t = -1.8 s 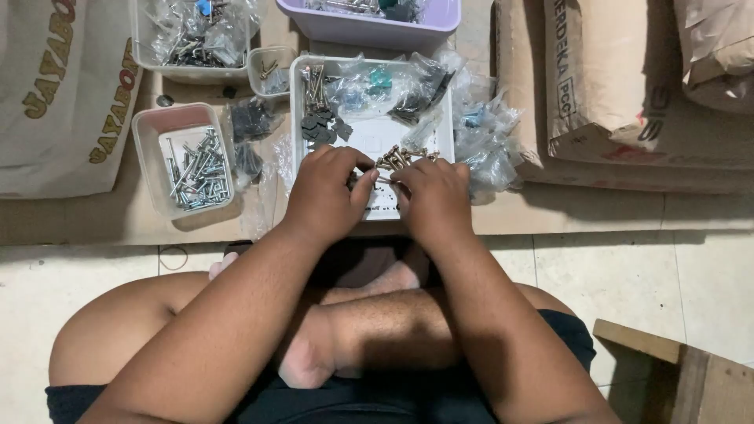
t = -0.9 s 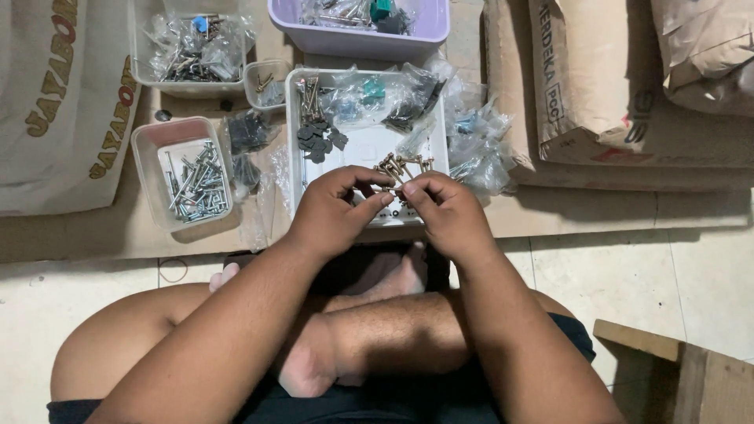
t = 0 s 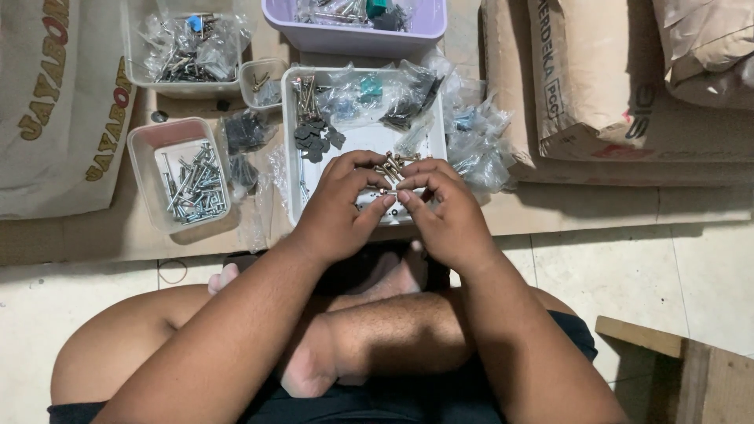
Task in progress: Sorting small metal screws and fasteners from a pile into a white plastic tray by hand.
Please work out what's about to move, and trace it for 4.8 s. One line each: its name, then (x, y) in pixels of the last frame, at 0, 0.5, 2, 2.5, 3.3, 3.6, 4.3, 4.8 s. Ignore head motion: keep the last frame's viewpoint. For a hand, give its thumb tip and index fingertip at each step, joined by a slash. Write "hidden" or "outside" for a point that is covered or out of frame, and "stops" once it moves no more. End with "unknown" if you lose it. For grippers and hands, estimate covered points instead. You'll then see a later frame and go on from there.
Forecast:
brass-colored hex-head screw: hidden hidden (376, 191) (376, 191) (388, 183) (389, 184) (385, 164) (388, 176)
left hand: (388, 197)/(383, 190) (389, 197)/(383, 189) (331, 190)/(334, 178) (337, 192)/(338, 183) (384, 196)/(384, 177) (385, 193)/(384, 181) (373, 155)/(371, 180) (387, 180)/(382, 170)
right hand: (401, 193)/(400, 188) (402, 194)/(397, 199) (396, 186)/(400, 172) (400, 192)/(404, 180) (398, 186)/(397, 188) (400, 182)/(399, 196) (397, 166)/(396, 167) (399, 179)/(393, 181)

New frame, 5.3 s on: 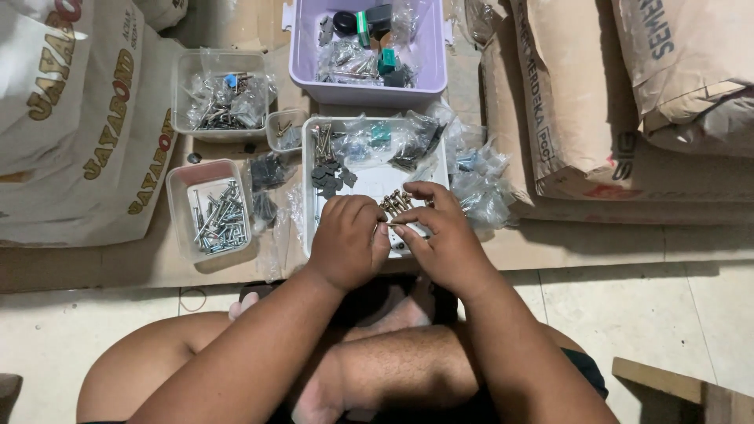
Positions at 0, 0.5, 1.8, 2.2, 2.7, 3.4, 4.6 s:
left hand: (386, 222)/(383, 218) (389, 222)/(386, 210) (348, 230)/(347, 218) (357, 230)/(354, 222) (368, 220)/(364, 216) (376, 213)/(380, 207) (390, 234)/(388, 220)
right hand: (399, 229)/(395, 223) (402, 219)/(396, 220) (399, 219)/(403, 209) (396, 222)/(400, 212) (389, 227)/(392, 214) (390, 227)/(388, 225) (405, 223)/(402, 232)

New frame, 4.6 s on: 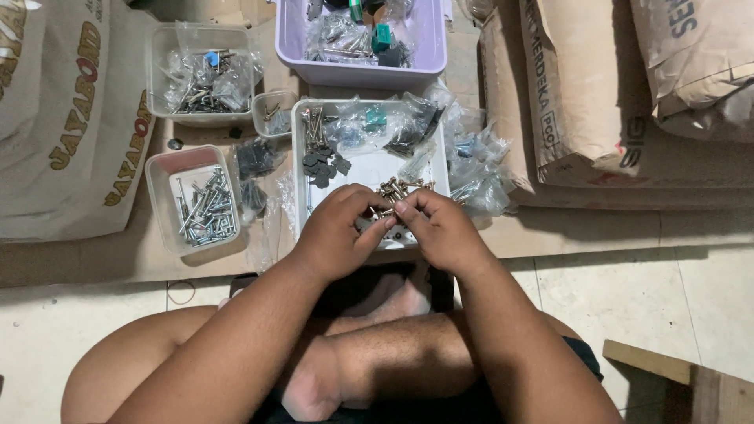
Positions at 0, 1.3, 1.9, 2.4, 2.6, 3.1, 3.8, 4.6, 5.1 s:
brass-colored hex-head screw: (386, 212) (388, 214) (401, 202) hidden hidden hidden hidden hidden hidden
brass-colored hex-head screw: hidden hidden hidden (375, 216) (375, 216) (375, 216) (371, 216) (387, 202) (392, 214)
left hand: (386, 221)/(384, 208) (384, 221)/(381, 210) (377, 214)/(372, 198) (360, 223)/(357, 213) (359, 223)/(357, 217) (343, 218)/(343, 202) (351, 219)/(355, 208) (379, 210)/(379, 197) (384, 214)/(386, 195)
right hand: (402, 210)/(398, 220) (398, 221)/(397, 215) (406, 208)/(407, 205) (400, 195)/(405, 191) (397, 198)/(402, 191) (385, 226)/(386, 212) (383, 222)/(384, 214) (393, 205)/(391, 199) (404, 220)/(397, 220)

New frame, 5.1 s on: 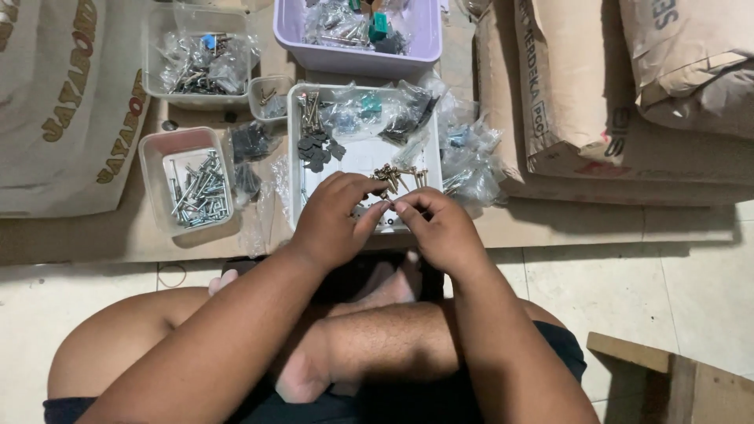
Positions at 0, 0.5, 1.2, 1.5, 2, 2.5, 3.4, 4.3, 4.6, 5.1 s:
brass-colored hex-head screw: hidden hidden hidden hidden hidden (353, 205) (363, 200) (383, 201) stops
left hand: (382, 203)/(384, 183) (386, 219)/(387, 205) (381, 217)/(377, 208) (382, 215)/(380, 204) (353, 199)/(355, 188) (334, 207)/(338, 196) (354, 199)/(351, 194) (373, 208)/(374, 197) (377, 211)/(376, 201) (378, 212)/(375, 205)
right hand: (402, 210)/(394, 210) (398, 216)/(396, 223) (396, 216)/(394, 210) (398, 215)/(395, 214) (404, 197)/(407, 196) (389, 197)/(394, 186) (375, 209)/(375, 203) (395, 203)/(390, 208) (394, 206)/(393, 212) (392, 212)/(391, 206)

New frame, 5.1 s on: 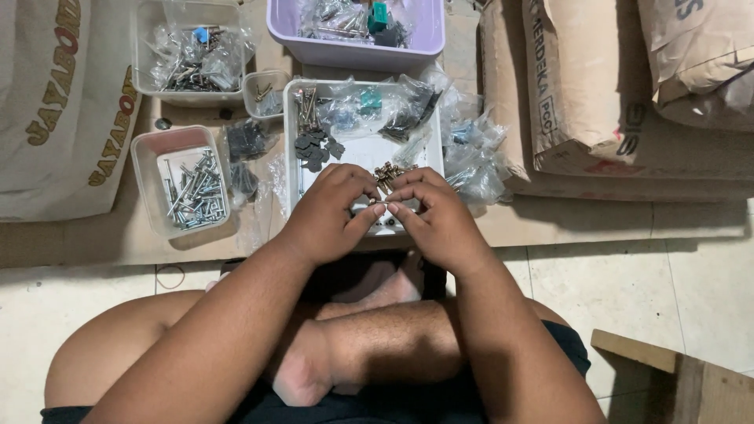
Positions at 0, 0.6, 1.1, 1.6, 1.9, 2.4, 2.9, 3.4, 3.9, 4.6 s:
brass-colored hex-head screw: (382, 203) (405, 177) hidden hidden hidden hidden hidden hidden hidden hidden
brass-colored hex-head screw: hidden hidden (349, 213) (349, 213) (351, 214) (358, 215) (380, 191) (383, 184) (383, 195) (376, 200)
left hand: (377, 208)/(373, 201) (353, 202)/(352, 189) (336, 202)/(335, 190) (332, 209)/(333, 201) (331, 212)/(335, 201) (336, 209)/(335, 200) (371, 208)/(368, 186) (367, 198)/(368, 185) (372, 204)/(372, 184) (371, 205)/(368, 198)
right hand: (391, 207)/(391, 202) (401, 189)/(406, 184) (399, 186)/(405, 173) (386, 205)/(389, 189) (356, 225)/(358, 213) (357, 221)/(362, 219) (386, 192)/(388, 181) (397, 184)/(396, 173) (389, 191)/(382, 196) (388, 206)/(384, 209)

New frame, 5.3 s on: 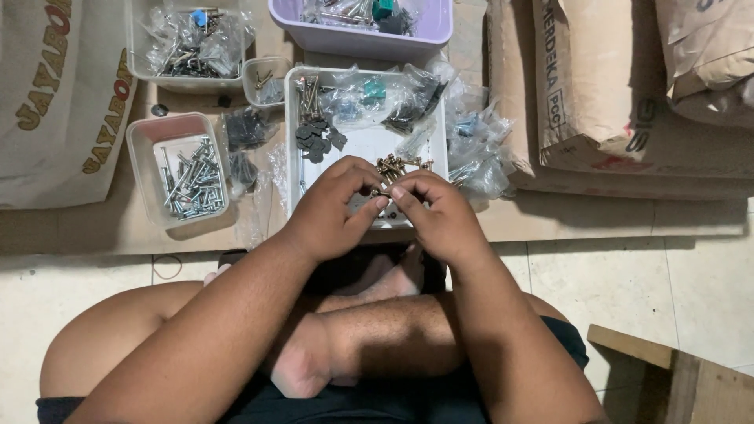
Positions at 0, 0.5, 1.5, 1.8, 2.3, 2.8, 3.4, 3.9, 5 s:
brass-colored hex-head screw: (384, 192) (384, 195) (387, 191) (404, 176) hidden hidden hidden hidden hidden
brass-colored hex-head screw: hidden hidden hidden hidden hidden hidden (348, 177) (374, 192) (392, 188)
left hand: (380, 198)/(377, 192) (381, 198)/(377, 193) (376, 195)/(373, 187) (359, 190)/(359, 175) (342, 198)/(341, 189) (336, 202)/(339, 190) (354, 184)/(362, 172) (371, 188)/(372, 172) (388, 189)/(382, 185)
right hand: (396, 194)/(392, 202) (392, 200)/(393, 198) (394, 201)/(393, 199) (405, 184)/(410, 179) (399, 179)/(404, 164) (374, 219)/(446, 115) (363, 218)/(428, 127) (374, 206)/(381, 195) (399, 193)/(399, 191)

